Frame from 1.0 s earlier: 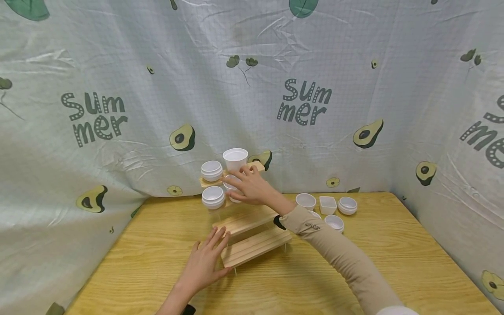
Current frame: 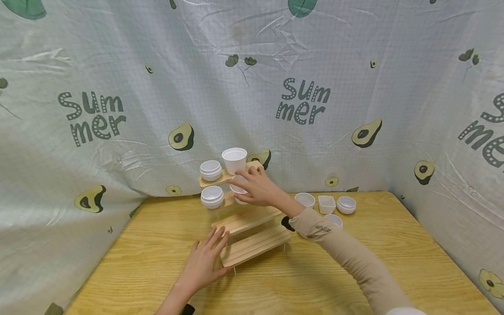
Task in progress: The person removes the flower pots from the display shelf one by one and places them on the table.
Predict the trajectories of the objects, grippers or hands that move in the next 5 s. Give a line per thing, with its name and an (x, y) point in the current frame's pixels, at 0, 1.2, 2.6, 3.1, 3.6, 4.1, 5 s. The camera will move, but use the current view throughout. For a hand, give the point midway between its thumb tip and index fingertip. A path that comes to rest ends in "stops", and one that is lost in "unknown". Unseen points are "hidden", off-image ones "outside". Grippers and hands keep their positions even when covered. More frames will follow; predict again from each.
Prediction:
large white tapered flower pot: (241, 192) (264, 206) (312, 230) (336, 229) (351, 225) (361, 222) (361, 221)
right hand: (227, 188) (250, 210) (297, 234) (320, 228) (336, 223) (346, 219) (346, 215)

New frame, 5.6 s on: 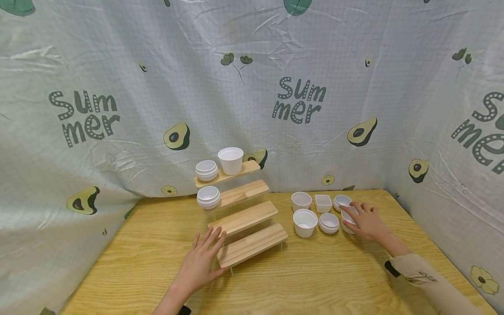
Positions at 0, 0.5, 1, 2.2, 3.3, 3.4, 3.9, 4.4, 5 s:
right hand: (338, 215) (338, 214) (335, 211) (271, 204) (208, 200) (205, 200) (197, 201) (198, 204) (204, 204)

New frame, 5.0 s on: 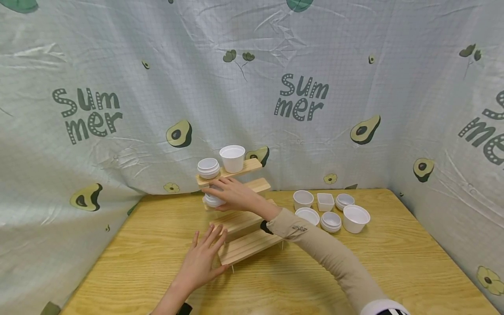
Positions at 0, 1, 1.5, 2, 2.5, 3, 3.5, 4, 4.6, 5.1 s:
small white ribbed flower pot: (215, 198) (244, 206) (265, 219) (285, 231) (298, 238) (305, 244) (309, 248) stops
right hand: (206, 201) (235, 211) (255, 222) (274, 236) (288, 241) (296, 249) (301, 253) (302, 254) (295, 249) (285, 234)

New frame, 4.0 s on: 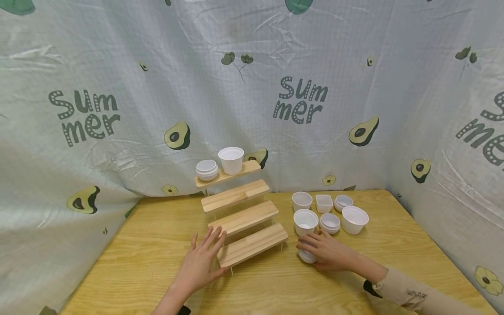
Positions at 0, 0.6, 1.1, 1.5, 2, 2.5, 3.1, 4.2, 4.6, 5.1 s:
large white tapered flower pot: (232, 160) (232, 160) (232, 160) (232, 160) (232, 160) (232, 160) (231, 161) (232, 160) (235, 161) (241, 165)
right hand: (301, 256) (294, 251) (284, 237) (269, 213) (248, 183) (231, 161) (220, 157) (222, 161) (225, 160) (231, 165)

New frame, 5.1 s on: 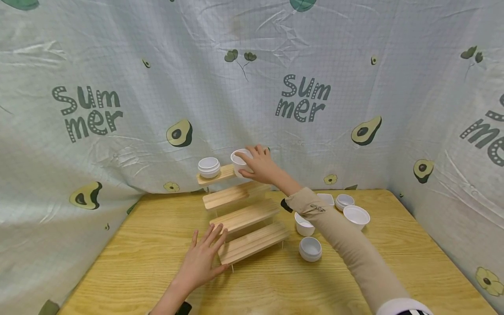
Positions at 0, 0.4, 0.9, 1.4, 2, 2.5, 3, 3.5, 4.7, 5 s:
large white tapered flower pot: (243, 163) (248, 172) (257, 185) (272, 203) (297, 224) (318, 230) (335, 237) (347, 241) (342, 244) (339, 244)
right hand: (233, 163) (238, 172) (248, 186) (263, 206) (286, 227) (306, 231) (323, 237) (334, 242) (332, 244) (330, 244)

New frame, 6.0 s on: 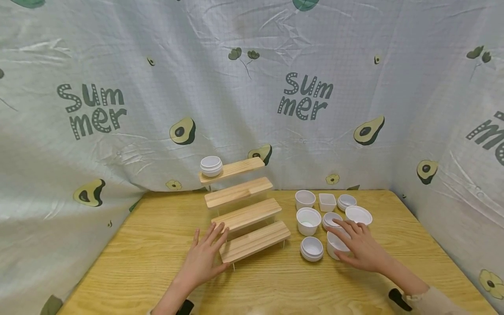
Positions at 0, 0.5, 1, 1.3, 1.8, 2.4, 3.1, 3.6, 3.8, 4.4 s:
right hand: (326, 240) (314, 229) (289, 217) (275, 211) (247, 194) (216, 174) (202, 168) (200, 170) (201, 170) (208, 171)

